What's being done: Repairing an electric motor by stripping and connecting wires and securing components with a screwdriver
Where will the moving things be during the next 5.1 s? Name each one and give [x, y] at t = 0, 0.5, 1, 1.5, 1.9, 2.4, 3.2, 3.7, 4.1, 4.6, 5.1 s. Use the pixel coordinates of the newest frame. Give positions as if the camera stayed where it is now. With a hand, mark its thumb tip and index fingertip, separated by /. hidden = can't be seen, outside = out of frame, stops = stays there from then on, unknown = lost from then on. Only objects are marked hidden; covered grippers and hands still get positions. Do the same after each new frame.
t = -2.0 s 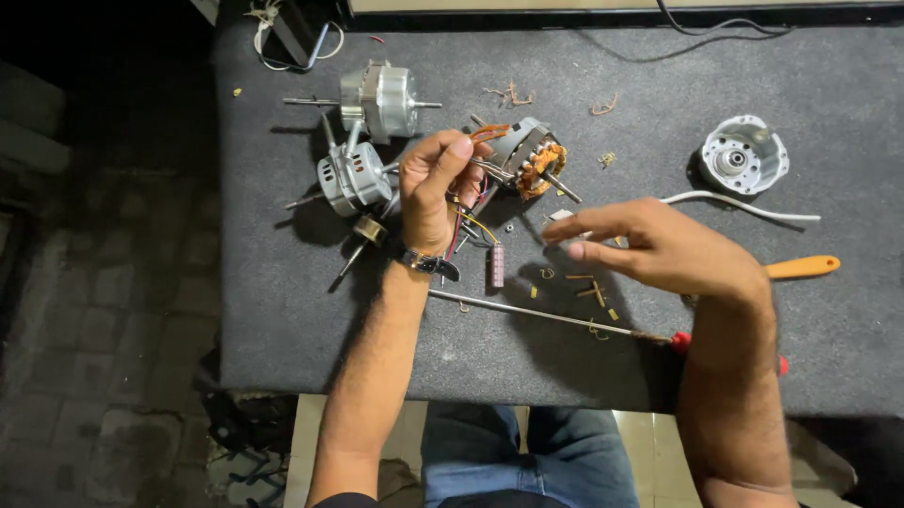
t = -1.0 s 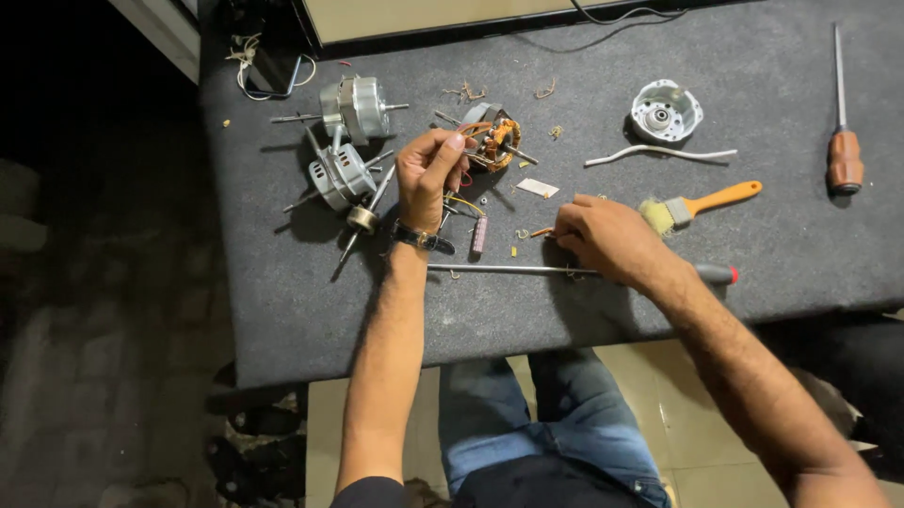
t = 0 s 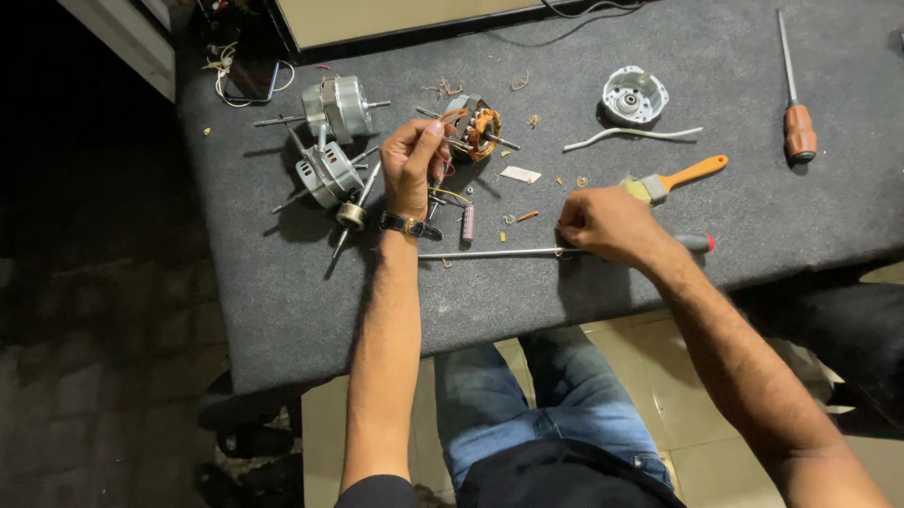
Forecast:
bunch of small orange insulation sleeves: [562, 226] [553, 226] [543, 227] [534, 220] [531, 214] [553, 191] [550, 201] [551, 202] [551, 216] [550, 223] [547, 231]
right hand: [568, 234]/[566, 224] [538, 221]/[543, 213] [560, 195]/[554, 187] [537, 214]/[535, 211] [531, 208]/[532, 203] [562, 186]/[563, 189] [555, 201]/[551, 198] [559, 201]/[553, 199] [564, 203]/[559, 202] [561, 209]/[558, 201] [554, 226]/[550, 218]

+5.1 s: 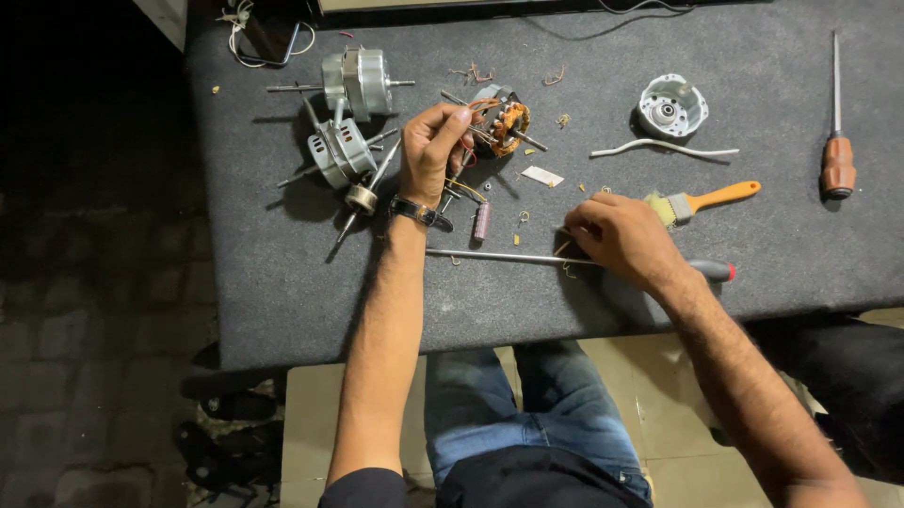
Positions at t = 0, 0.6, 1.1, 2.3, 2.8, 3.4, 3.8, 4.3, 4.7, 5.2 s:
bundle of coloured wires: [468, 133] [469, 131] [470, 131] [472, 133] [470, 135] [472, 135] [460, 129] [468, 130] [481, 126] [476, 164]
bunch of small orange insulation sleeves: [565, 236] [557, 228] hidden [595, 228] hidden hidden hidden [317, 220] stops
left hand: [466, 111]/[478, 117] [469, 111]/[480, 115] [471, 110]/[482, 115] [472, 112]/[484, 117] [469, 114]/[479, 119] [471, 113]/[480, 121] [464, 109]/[473, 117] [470, 110]/[476, 129] [483, 124]/[485, 123] [477, 180]/[481, 180]
right hand: [574, 231]/[571, 222] [566, 234]/[568, 221] [556, 237]/[567, 223] [584, 220]/[580, 215] [559, 253]/[567, 243] [380, 266]/[360, 272] [290, 249]/[285, 252] [428, 247]/[410, 246] [582, 275]/[584, 265] [589, 269]/[593, 265]

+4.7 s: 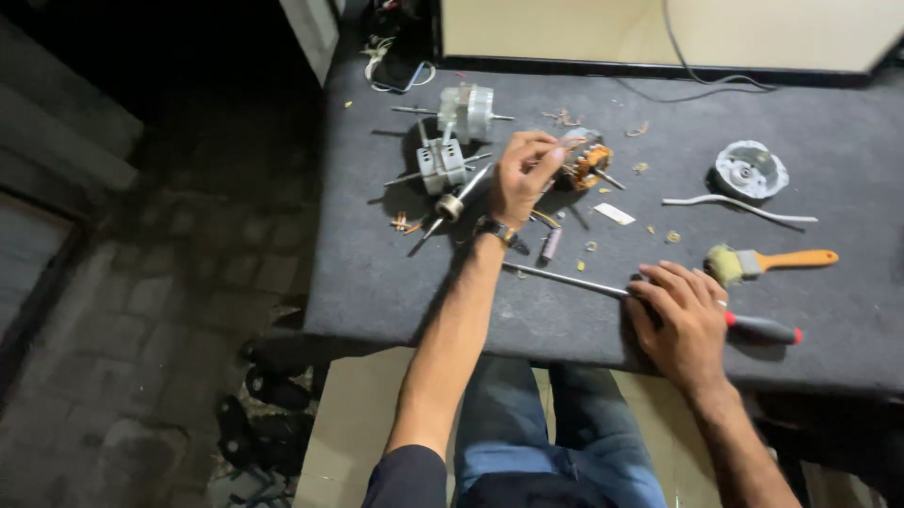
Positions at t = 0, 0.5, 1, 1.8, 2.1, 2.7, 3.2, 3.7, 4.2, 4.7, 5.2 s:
bundle of coloured wires: [558, 155] [549, 184] [546, 208] [547, 222] [531, 219] [502, 207] [522, 218] [531, 213] [535, 217] [527, 220] [539, 218]
pink cylindrical capacitor with leads: [551, 244] [551, 244] [551, 244] [578, 235] [592, 218] [641, 210] [620, 235] [641, 224] stops
left hand: [559, 154]/[561, 154] [548, 197]/[551, 199] [543, 229]/[546, 226] [529, 240]/[536, 234] [490, 227]/[502, 219] [475, 221]/[471, 218] [504, 220]/[499, 229] [543, 239]/[536, 229] [550, 241]/[545, 244] [543, 244]/[540, 240] [560, 252]/[558, 247]
right hand: [630, 296]/[634, 286] [638, 292]/[643, 289] [633, 283]/[637, 276] [555, 257]/[572, 227] [583, 230]/[588, 217] [633, 211]/[633, 201] [575, 238]/[584, 231] [552, 244]/[549, 246] [568, 242]/[555, 243] [574, 241]/[567, 249] [567, 248]/[565, 246]

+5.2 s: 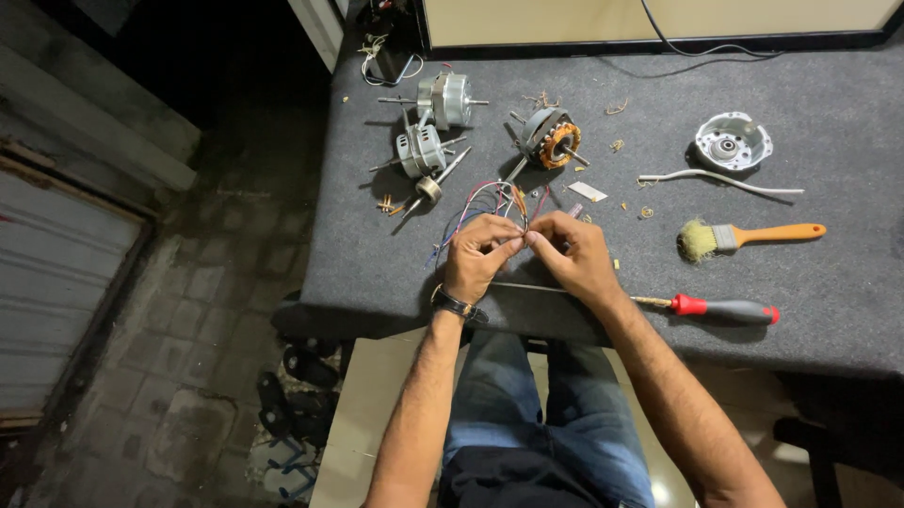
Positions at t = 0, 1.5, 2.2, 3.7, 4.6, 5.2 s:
left hand: [523, 239]/[521, 235] [524, 239]/[523, 234] [507, 232]/[509, 229] [523, 245]/[521, 242] [501, 222]/[500, 230] [517, 237]/[517, 246]

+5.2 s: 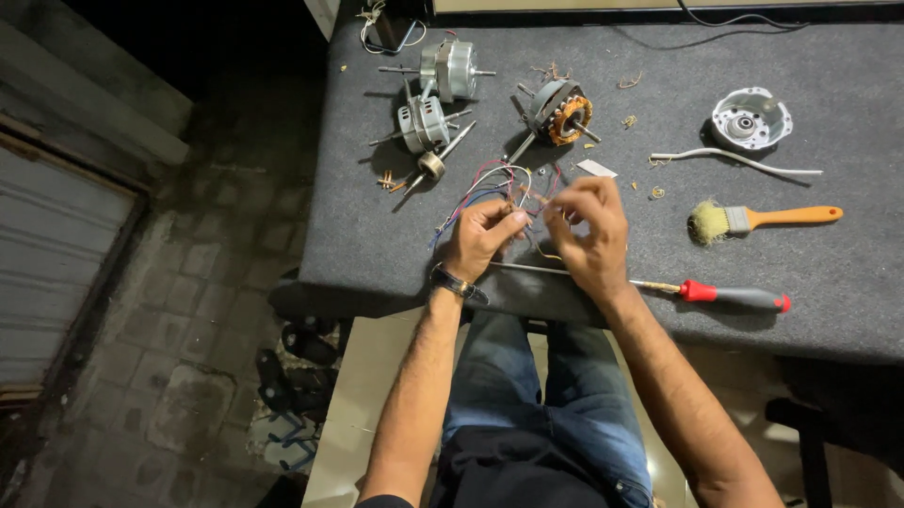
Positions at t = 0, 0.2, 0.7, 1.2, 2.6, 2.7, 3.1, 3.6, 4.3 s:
bundle of coloured wires: [506, 190] [506, 190] [505, 186] [509, 185] [675, 187] [701, 163] [788, 131] [809, 126] [563, 262]
pink cylindrical capacitor with leads: [584, 192] [584, 192] [584, 192] [584, 192] [646, 165] [651, 163] [664, 182] [660, 186] [582, 214]
left hand: [524, 215]/[524, 225] [519, 205]/[520, 219] [516, 201]/[520, 214] [535, 208]/[545, 203] [443, 183]/[465, 187] [440, 183]/[462, 186] [437, 183]/[455, 189] stops
right hand: [547, 208]/[552, 206] [529, 223]/[536, 212] [524, 226]/[535, 226] [535, 216]/[535, 211] [825, 173]/[802, 178] [887, 160]/[858, 163] outside outside outside

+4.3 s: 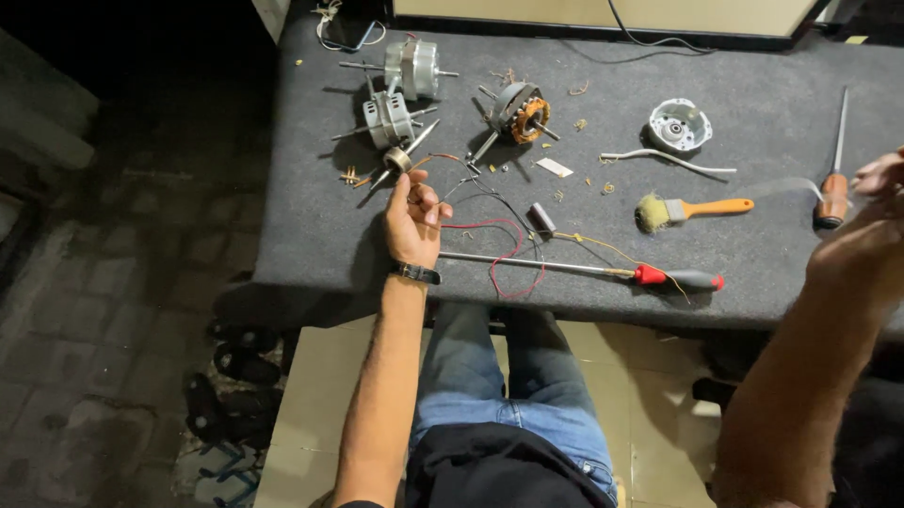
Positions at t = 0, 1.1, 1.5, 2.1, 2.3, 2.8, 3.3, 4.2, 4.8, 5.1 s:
bundle of coloured wires: [530, 251] [530, 258] [532, 247] [538, 262] [540, 268] [569, 275] [720, 264] [740, 86] [534, 44] [543, 41]
left hand: [405, 178]/[424, 176] [423, 178]/[436, 162] [423, 180]/[435, 164] [415, 180]/[429, 168] [414, 181]/[429, 168] [419, 180]/[435, 170] [443, 181]/[458, 181] [458, 180]/[470, 186] [454, 176]/[467, 185] [452, 177]/[465, 180]
right hand: outside/[880, 163] [580, 207]/[587, 218] [508, 290]/[513, 261] [542, 310]/[528, 275] [549, 310]/[532, 281] [571, 298]/[569, 291] [720, 261]/[695, 279] [821, 21]/[770, 69] [600, 52]/[628, 17] [590, 193]/[583, 181]

